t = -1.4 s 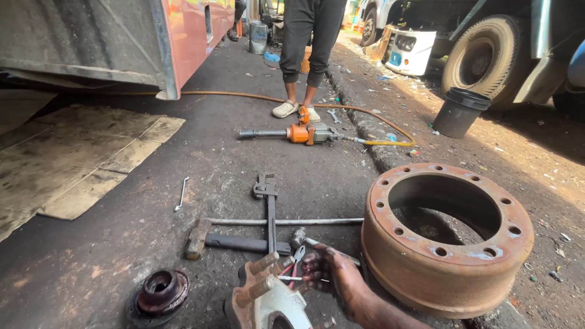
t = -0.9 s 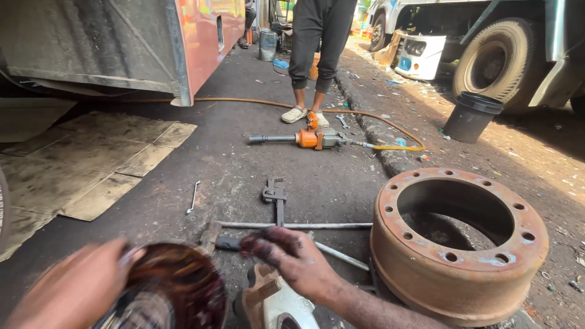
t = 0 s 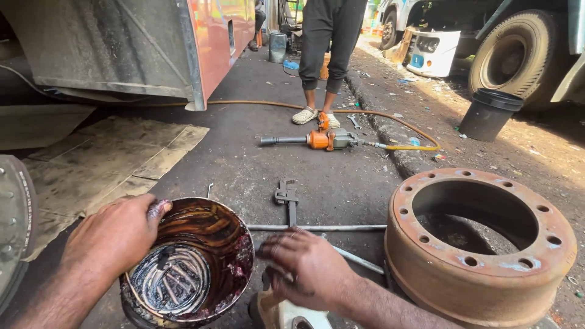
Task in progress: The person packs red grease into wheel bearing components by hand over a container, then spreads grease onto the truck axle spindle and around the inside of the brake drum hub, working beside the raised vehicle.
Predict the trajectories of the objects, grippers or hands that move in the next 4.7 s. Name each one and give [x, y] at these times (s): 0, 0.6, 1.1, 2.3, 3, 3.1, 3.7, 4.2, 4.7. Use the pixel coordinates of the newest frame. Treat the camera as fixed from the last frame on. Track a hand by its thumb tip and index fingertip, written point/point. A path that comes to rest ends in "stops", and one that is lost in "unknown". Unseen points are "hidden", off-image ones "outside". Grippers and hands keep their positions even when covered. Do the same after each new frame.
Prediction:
left hand: [165, 205]/[152, 209] [170, 210]/[156, 215] [166, 212]/[154, 215] [174, 213]/[160, 216] [178, 214]/[165, 218] [178, 214]/[165, 217] [179, 215]/[169, 217] [177, 217]/[166, 220] [175, 216]/[163, 220]
right hand: [275, 283]/[258, 255] [276, 274]/[260, 234] [272, 273]/[260, 236] [273, 276]/[260, 239] [274, 287]/[258, 240] stops

